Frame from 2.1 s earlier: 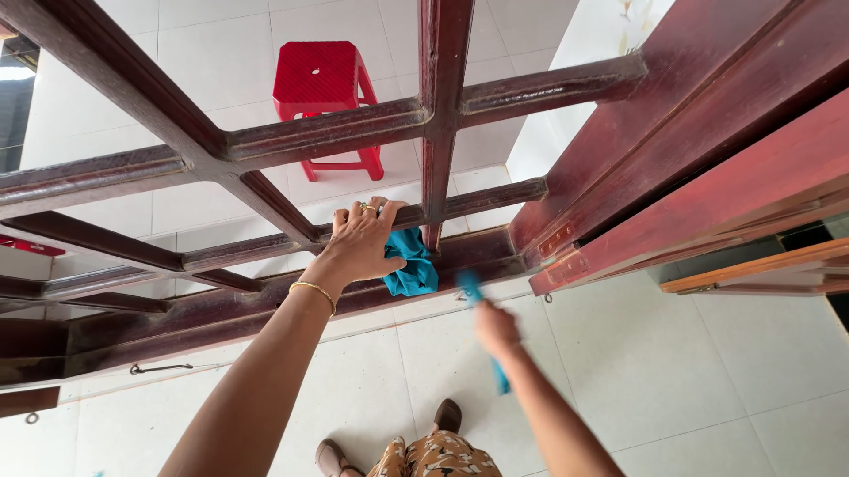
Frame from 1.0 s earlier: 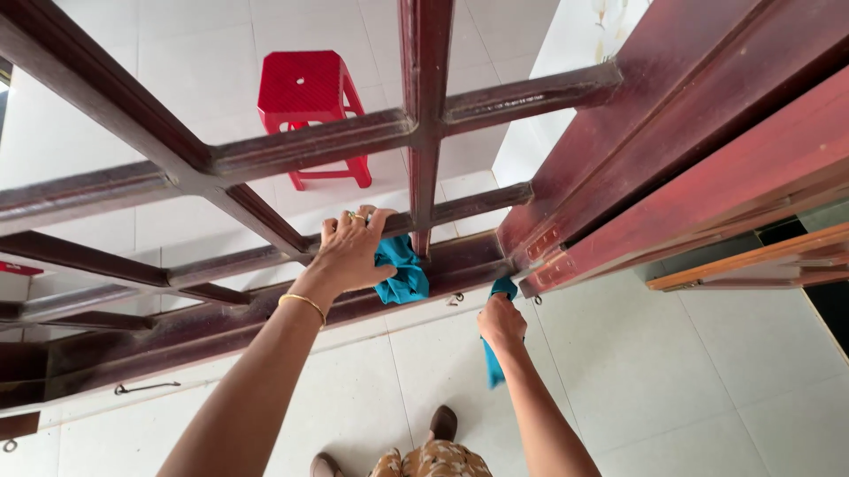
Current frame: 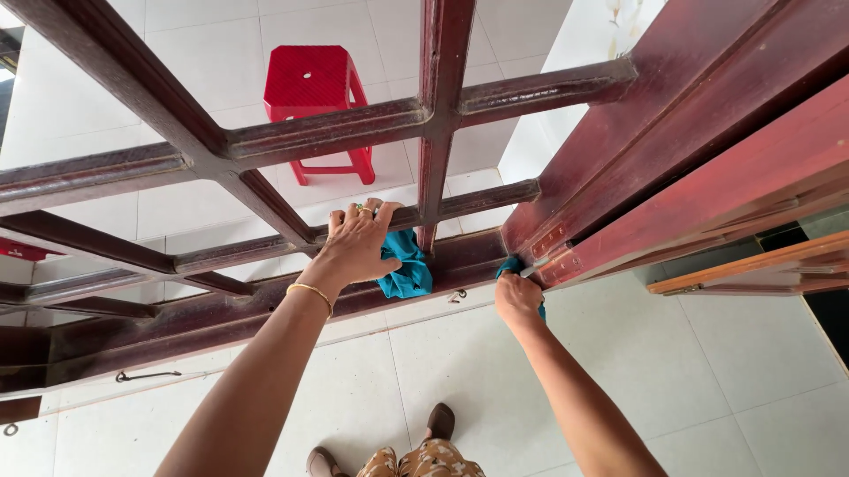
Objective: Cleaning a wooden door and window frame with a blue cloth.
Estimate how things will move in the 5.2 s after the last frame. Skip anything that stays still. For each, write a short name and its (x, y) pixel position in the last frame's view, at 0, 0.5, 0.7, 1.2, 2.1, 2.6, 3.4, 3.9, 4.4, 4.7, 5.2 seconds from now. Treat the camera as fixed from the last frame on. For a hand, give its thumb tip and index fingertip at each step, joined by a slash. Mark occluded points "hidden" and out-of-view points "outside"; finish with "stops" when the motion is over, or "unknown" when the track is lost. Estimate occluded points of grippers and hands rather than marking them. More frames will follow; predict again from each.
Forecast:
blue cleaning cloth: (513, 274) (515, 303) (516, 302) (462, 326) (460, 347) (507, 280) (549, 281) (540, 267) (508, 271) (534, 264) (635, 246)
left hand: (397, 270)/(398, 206) (397, 270)/(398, 207) (397, 270)/(398, 206) (398, 269)/(395, 205) (463, 316)/(463, 318) (506, 275)/(486, 263) (548, 292)/(546, 274) (532, 271)/(531, 260) (510, 283)/(510, 265) (544, 283)/(540, 272) (639, 281)/(633, 248)
right hand: (510, 287)/(513, 281) (505, 290)/(507, 285) (506, 287)/(510, 281) (468, 311)/(466, 309) (478, 319)/(465, 321) (557, 328)/(553, 336) (602, 309)/(590, 315) (602, 312)/(593, 317) (586, 326)/(567, 319) (580, 326)/(567, 323) (597, 338)/(592, 333)

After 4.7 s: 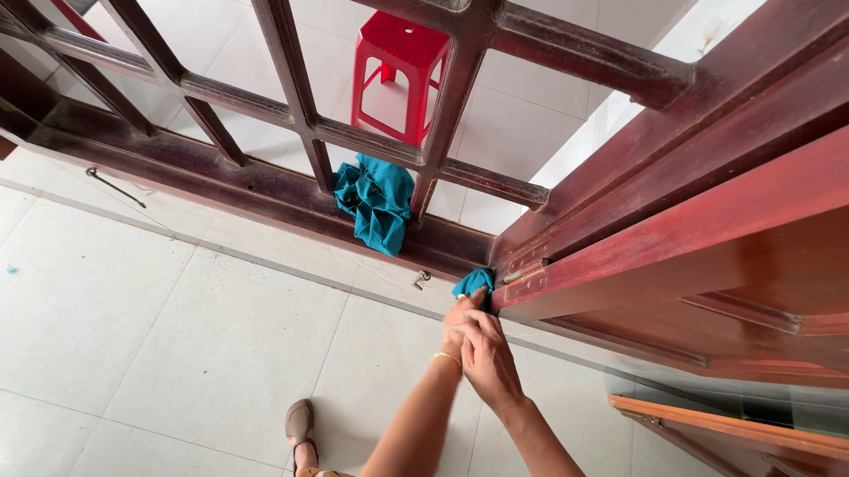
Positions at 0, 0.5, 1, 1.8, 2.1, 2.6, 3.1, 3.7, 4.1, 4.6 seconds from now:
blue cleaning cloth: (474, 285) (549, 284) (565, 277) (666, 255) outside outside outside hidden hidden hidden
left hand: (472, 307)/(475, 295) (537, 319)/(546, 284) (541, 307)/(551, 263) (528, 333)/(553, 308) (471, 362)/(493, 345) (467, 339)/(482, 327) (579, 321)/(604, 305) (631, 271)/(658, 255) outside outside
right hand: (467, 338)/(457, 328) (481, 367)/(479, 360) (498, 351)/(498, 340) (681, 269)/(683, 245) outside outside outside unknown

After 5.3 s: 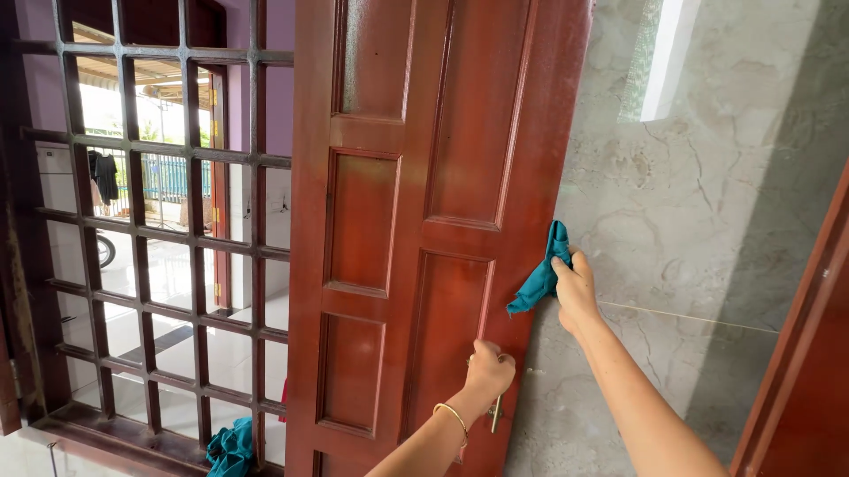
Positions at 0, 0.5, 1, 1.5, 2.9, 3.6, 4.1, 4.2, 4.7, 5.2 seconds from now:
blue cleaning cloth: (544, 270) (538, 275) (348, 328) (345, 326) (106, 105) outside (92, 127) (52, 61) outside outside
panelled wooden window shutter: (418, 232) (407, 227) (292, 284) (286, 230) (103, 244) (84, 237) (112, 228) (114, 225) (137, 227) (158, 222)
left hand: (508, 359)/(493, 352) (490, 385)/(475, 375) (224, 363)/(247, 360) (176, 295)/(177, 299) (153, 255)/(163, 233) (137, 278)/(151, 253) (157, 253)/(164, 231) (156, 253)/(164, 231) (164, 267)/(171, 240) (173, 269)/(175, 243)
right hand: (555, 257)/(553, 246) (540, 252)/(526, 252) (348, 302)/(345, 282) (346, 314)/(351, 304) (104, 80)/(101, 79) outside (111, 171)/(95, 149) (81, 105)/(57, 82) outside outside

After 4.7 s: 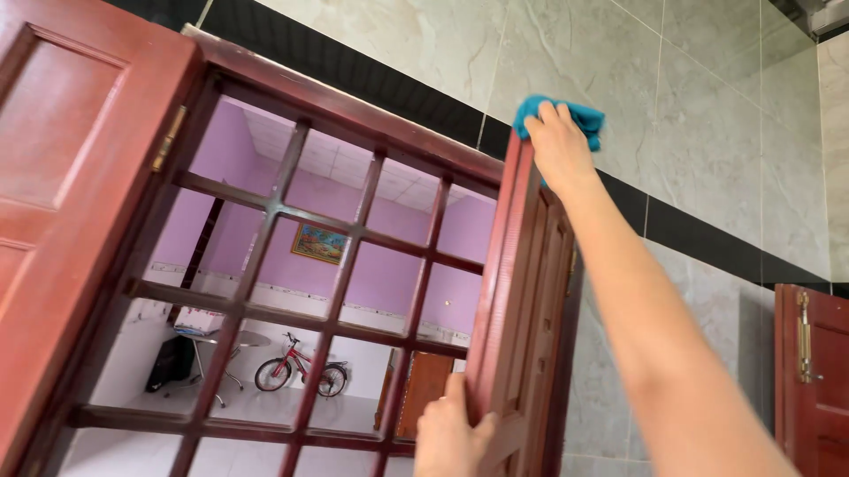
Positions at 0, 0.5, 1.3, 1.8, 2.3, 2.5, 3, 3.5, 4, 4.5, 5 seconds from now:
blue cleaning cloth: (564, 122) (580, 115) (505, 395) (486, 444) outside outside outside (477, 304) (518, 142) (498, 135) (456, 351)
panelled wooden window shutter: (524, 371) (508, 362) (491, 396) (500, 413) (495, 409) (495, 409) (495, 409) (495, 409) (474, 357) (467, 361) (446, 437)
left hand: (493, 416)/(465, 378) (481, 417)/(453, 381) (446, 374)/(449, 360) (386, 407)/(406, 400) (343, 441)/(362, 435) outside (356, 468)/outside outside/(418, 472) (441, 398)/(421, 366) (441, 400)/(431, 368) (403, 348)/(441, 354)
right hand: (538, 137)/(533, 131) (550, 133)/(534, 121) (486, 432)/(474, 394) (475, 440)/(470, 417) (422, 463)/(403, 451) (415, 465)/(404, 453) outside/(387, 450) (485, 306)/(476, 281) (531, 134)/(524, 110) (507, 128)/(498, 114) (451, 365)/(443, 344)

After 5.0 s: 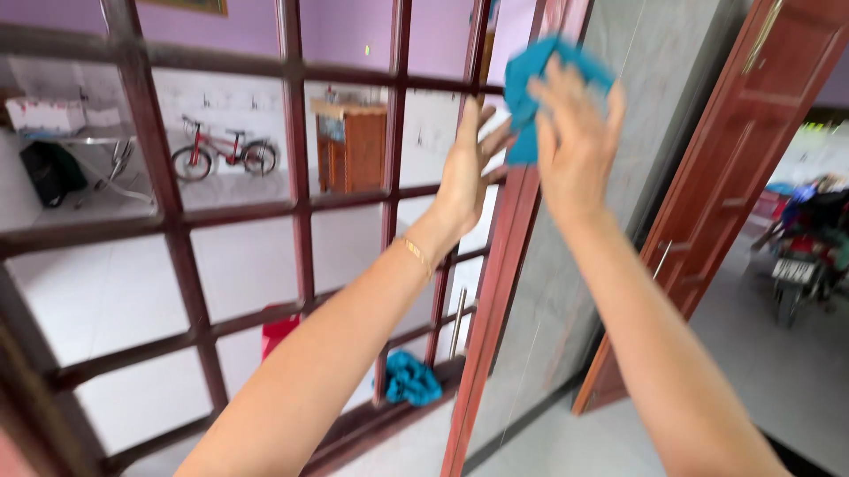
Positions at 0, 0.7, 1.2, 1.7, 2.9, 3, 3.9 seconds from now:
blue cleaning cloth: (550, 90) (483, 280) (512, 293) (470, 322) (462, 327) (460, 321) (499, 224)
panelled wooden window shutter: (520, 192) (495, 221) (511, 216) (504, 237) (547, 192) (537, 191) (516, 141)
left hand: (469, 103)/(493, 107) (433, 246)/(452, 250) (468, 252)/(449, 244) (486, 231)/(460, 236) (494, 171)/(450, 159) (476, 172)/(442, 169) (421, 164)/(397, 172)
right hand: (542, 111)/(533, 84) (491, 280)/(493, 261) (523, 293)/(527, 272) (456, 338)/(454, 320) (451, 339)/(451, 322) (453, 336)/(451, 317) (500, 213)/(502, 199)

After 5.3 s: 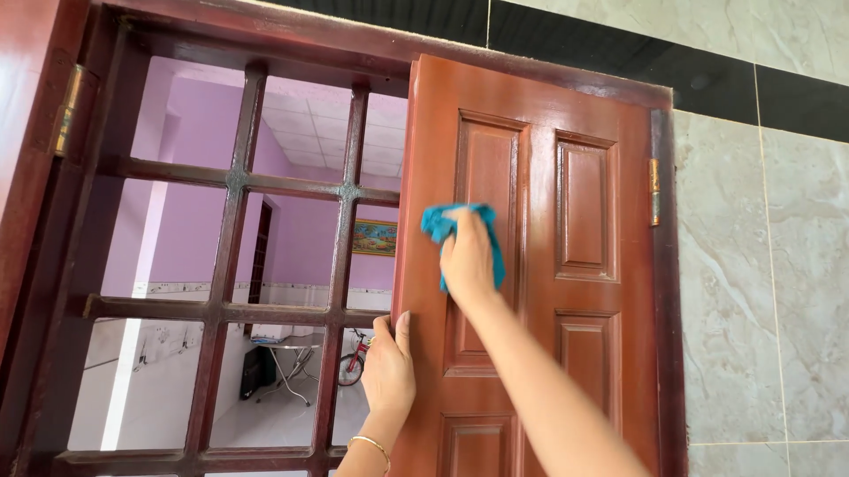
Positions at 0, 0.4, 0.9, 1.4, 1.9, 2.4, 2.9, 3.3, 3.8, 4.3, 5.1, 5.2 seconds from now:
blue cleaning cloth: (463, 235) (489, 171) (478, 351) (496, 356) (615, 276) (567, 302) (548, 383) (498, 356) (521, 359) (475, 430) (495, 416) (492, 420)
panelled wooden window shutter: (537, 364) (526, 352) (523, 357) (514, 351) (513, 351) (519, 360) (515, 362) stops
left hand: (405, 316)/(391, 325) (402, 317)/(385, 317) (399, 303)/(381, 304) (391, 303)/(370, 308) (406, 306)/(369, 312) (402, 298)/(372, 308) (396, 297)/(369, 306) (396, 300)/(368, 309) (400, 301)/(372, 310) (400, 301)/(372, 310) (396, 351)/(367, 348) (396, 354)/(369, 353)
right hand: (454, 233)/(448, 217) (477, 157)/(468, 150) (467, 370)/(454, 343) (509, 352)/(493, 336) (611, 272)/(609, 256) (582, 294)/(584, 274) (526, 392)/(518, 375) (478, 375)/(464, 351) (507, 379)/(494, 355) (457, 445)/(445, 409) (471, 437)/(462, 417) (465, 437)/(463, 420)

